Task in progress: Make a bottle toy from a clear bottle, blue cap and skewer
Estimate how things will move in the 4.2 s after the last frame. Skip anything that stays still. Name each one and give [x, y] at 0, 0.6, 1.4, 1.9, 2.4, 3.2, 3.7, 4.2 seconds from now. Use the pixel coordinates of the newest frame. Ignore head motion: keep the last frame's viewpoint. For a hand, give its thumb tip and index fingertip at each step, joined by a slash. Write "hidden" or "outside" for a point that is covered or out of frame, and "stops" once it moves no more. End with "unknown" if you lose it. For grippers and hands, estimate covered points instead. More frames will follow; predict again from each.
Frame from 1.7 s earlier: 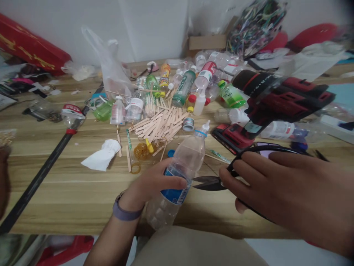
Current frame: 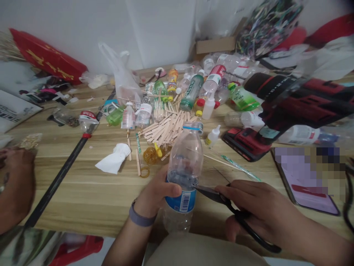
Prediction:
black scissors: [233, 209] [239, 202] [246, 199] [234, 208] [229, 209] [235, 203] [240, 203] [241, 202]
left hand: [182, 190]/[194, 168] [183, 191]/[193, 169] [188, 197]/[198, 171] [182, 193]/[191, 168] [181, 193]/[189, 168] [182, 189]/[184, 162] [188, 190]/[185, 162] [189, 197]/[188, 165]
right hand: [220, 225]/[214, 198] [226, 224]/[218, 194] [234, 211]/[232, 198] [220, 208]/[219, 205] [218, 208]/[213, 203] [222, 235]/[216, 192] [227, 237]/[224, 195] [231, 241]/[226, 202]

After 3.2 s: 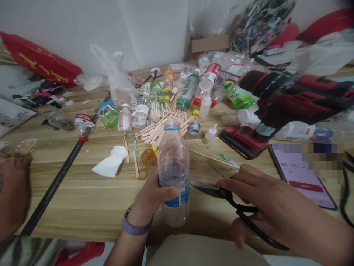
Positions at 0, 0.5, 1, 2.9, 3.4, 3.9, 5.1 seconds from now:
clear bottle with blue label: [174, 177] [178, 175] [180, 178] [178, 173] [176, 172] [174, 171] [187, 182]
black scissors: [233, 202] [238, 202] [239, 202] [234, 209] [231, 212] [251, 196] [240, 175]
left hand: [179, 192]/[181, 163] [185, 192]/[182, 163] [187, 199]/[186, 166] [194, 199]/[186, 165] unknown
right hand: [221, 236]/[215, 193] [226, 239]/[223, 195] [230, 243]/[224, 202] [212, 217]/[214, 214] [246, 204]/[205, 227] [315, 205]/[237, 209] [251, 178]/[239, 170]

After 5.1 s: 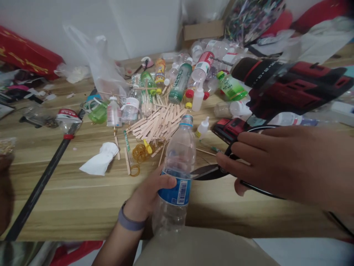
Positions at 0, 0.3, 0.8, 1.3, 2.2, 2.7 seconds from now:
clear bottle with blue label: [177, 177] [178, 183] [181, 188] [179, 187] [176, 183] [176, 180]
black scissors: [230, 168] [232, 173] [238, 187] [237, 201] [230, 203] [223, 206]
left hand: [176, 181]/[189, 165] [177, 186]/[191, 170] [177, 194]/[192, 173] [174, 193]/[188, 172] [178, 198]/[182, 156] [180, 191]/[186, 163]
right hand: [239, 173]/[229, 163] [229, 180]/[224, 165] [232, 196]/[222, 177] [227, 214]/[212, 190] [219, 232]/[206, 187] [210, 214]/[206, 186]

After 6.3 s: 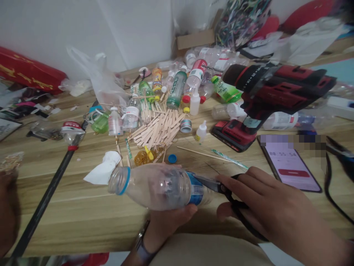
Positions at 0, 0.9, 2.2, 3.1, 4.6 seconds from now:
clear bottle with blue label: [166, 187] [174, 186] [175, 184] [184, 188] [186, 189]
black scissors: [230, 196] [231, 195] [228, 194] [229, 190] [229, 186]
left hand: [195, 203]/[172, 167] [195, 206]/[177, 168] [194, 201]/[176, 173] [187, 203]/[182, 179] [185, 198]/[182, 174]
right hand: [227, 197]/[217, 179] [226, 197]/[218, 183] [227, 200]/[219, 180] [231, 190]/[220, 176] [229, 188]/[221, 170]

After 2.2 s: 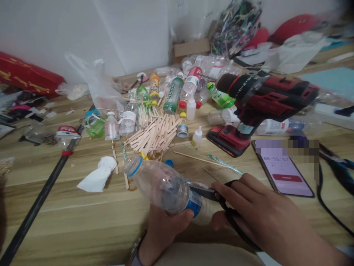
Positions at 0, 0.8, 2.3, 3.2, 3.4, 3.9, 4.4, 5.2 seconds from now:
clear bottle with blue label: [170, 191] [179, 195] [182, 196] [181, 194] [181, 194] [179, 195] [179, 195] [174, 188]
black scissors: [222, 202] [224, 197] [223, 193] [221, 189] [222, 190] [221, 195] [222, 198] [214, 184]
left hand: [189, 208]/[172, 179] [183, 212]/[178, 185] [181, 206]/[178, 180] [179, 203]/[182, 182] [177, 202]/[180, 180] [180, 207]/[177, 179] [183, 207]/[178, 178] [164, 192]/[180, 180]
right hand: [221, 208]/[214, 187] [226, 197]/[215, 183] [224, 195]/[216, 177] [223, 191]/[214, 177] [219, 197]/[212, 176] [219, 200]/[211, 184] [218, 198]/[213, 185] [218, 186]/[212, 173]

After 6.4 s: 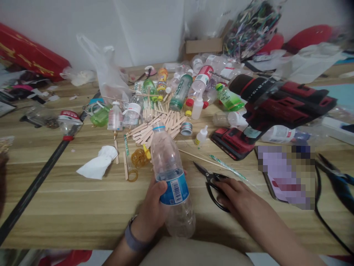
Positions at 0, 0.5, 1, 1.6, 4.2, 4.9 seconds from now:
clear bottle with blue label: [172, 180] [172, 179] [175, 184] [178, 185] hidden [172, 184]
black scissors: [213, 184] [235, 201] [234, 215] [235, 214] [227, 222] [228, 223]
left hand: [164, 179]/[175, 171] [170, 186]/[175, 172] [173, 198]/[178, 176] [173, 202]/[181, 179] unknown
right hand: [222, 192]/[213, 183] [233, 212]/[215, 181] [235, 219]/[212, 214] [240, 217]/[221, 218] [228, 234]/[207, 212] [220, 240]/[212, 221]

